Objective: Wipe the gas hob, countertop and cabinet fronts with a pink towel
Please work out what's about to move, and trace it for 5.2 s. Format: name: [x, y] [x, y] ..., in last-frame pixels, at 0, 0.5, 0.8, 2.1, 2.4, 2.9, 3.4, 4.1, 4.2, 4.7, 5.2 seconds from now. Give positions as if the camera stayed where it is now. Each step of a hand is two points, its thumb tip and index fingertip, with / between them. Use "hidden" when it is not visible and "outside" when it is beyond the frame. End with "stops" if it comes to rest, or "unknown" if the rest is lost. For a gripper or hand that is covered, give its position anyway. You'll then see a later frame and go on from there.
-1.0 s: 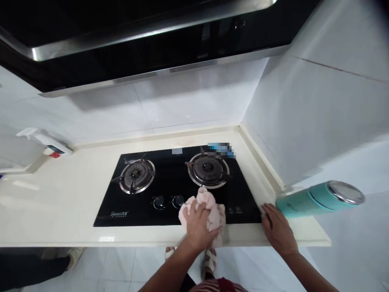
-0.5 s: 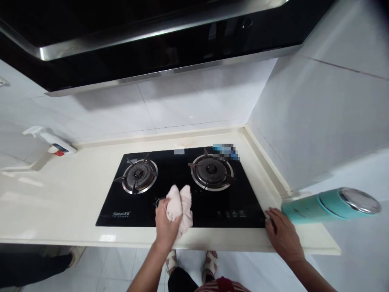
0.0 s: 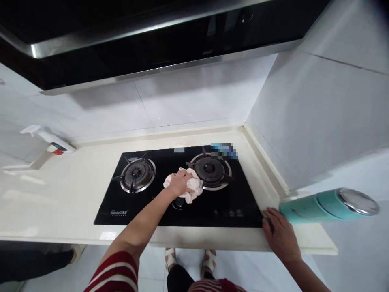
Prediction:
pink towel: [185, 185] [177, 184] [172, 189] [181, 180] [179, 206] [199, 232] [175, 174] [190, 192] [193, 194] [198, 215] [132, 223]
left hand: [191, 191]/[191, 178] [182, 186]/[183, 173] [178, 189]/[180, 178] [183, 175]/[183, 169] [182, 208]/[184, 193] [198, 243]/[204, 219] [176, 179]/[172, 168] [200, 207]/[202, 191] [204, 213]/[206, 195] [213, 236]/[209, 216] [141, 224]/[137, 213]

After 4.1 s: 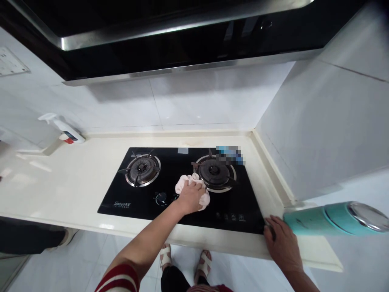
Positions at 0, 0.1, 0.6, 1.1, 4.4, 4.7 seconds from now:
pink towel: [193, 191] [195, 193] [199, 214] [133, 214] [201, 237] [175, 232]
left hand: [202, 206]/[205, 191] [206, 212]/[209, 195] [212, 236]/[210, 216] [142, 216]/[139, 205] [215, 249]/[209, 233] [187, 242]/[179, 225]

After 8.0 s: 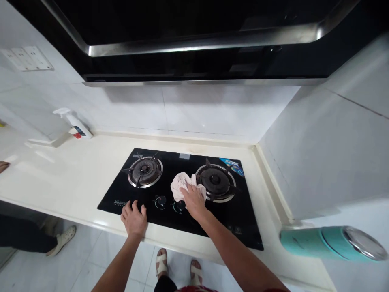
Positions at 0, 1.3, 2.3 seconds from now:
pink towel: [187, 187] [183, 191] [247, 219]
right hand: [185, 197]/[180, 190] [180, 187]/[179, 184] [244, 209]/[251, 206]

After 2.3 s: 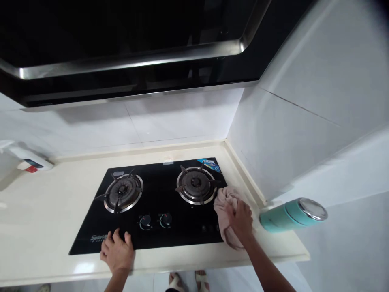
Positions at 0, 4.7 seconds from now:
pink towel: [231, 214] [223, 165]
right hand: [227, 205]/[232, 200] [218, 160]/[227, 154]

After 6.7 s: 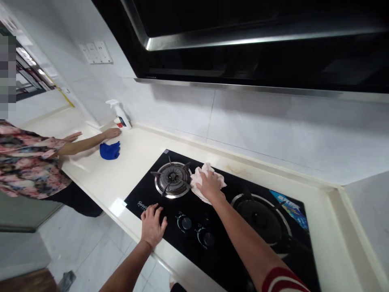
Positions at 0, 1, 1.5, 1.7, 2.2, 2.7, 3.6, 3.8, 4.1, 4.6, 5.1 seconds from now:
pink towel: [207, 182] [219, 224] [228, 253] [249, 282] [249, 279] [239, 262] [208, 216] [215, 224] [217, 223] [208, 202] [172, 215]
left hand: [164, 216]/[163, 209] [164, 219]/[164, 211] [164, 217]/[163, 209] [165, 215]/[163, 208] [165, 215]/[164, 207] [147, 213]/[150, 205] [139, 210]/[142, 202] stops

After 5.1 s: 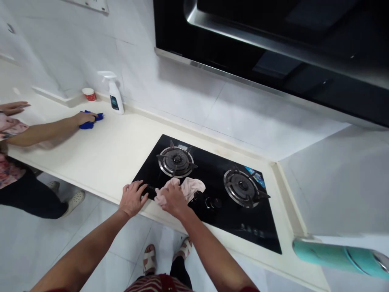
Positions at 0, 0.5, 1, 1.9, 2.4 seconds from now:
pink towel: [181, 192] [183, 203] [239, 206] [229, 224] [178, 209]
right hand: [164, 205]/[164, 190] [175, 218]/[180, 204] [239, 203]/[242, 200] [223, 220]/[231, 217] [167, 209]/[171, 200]

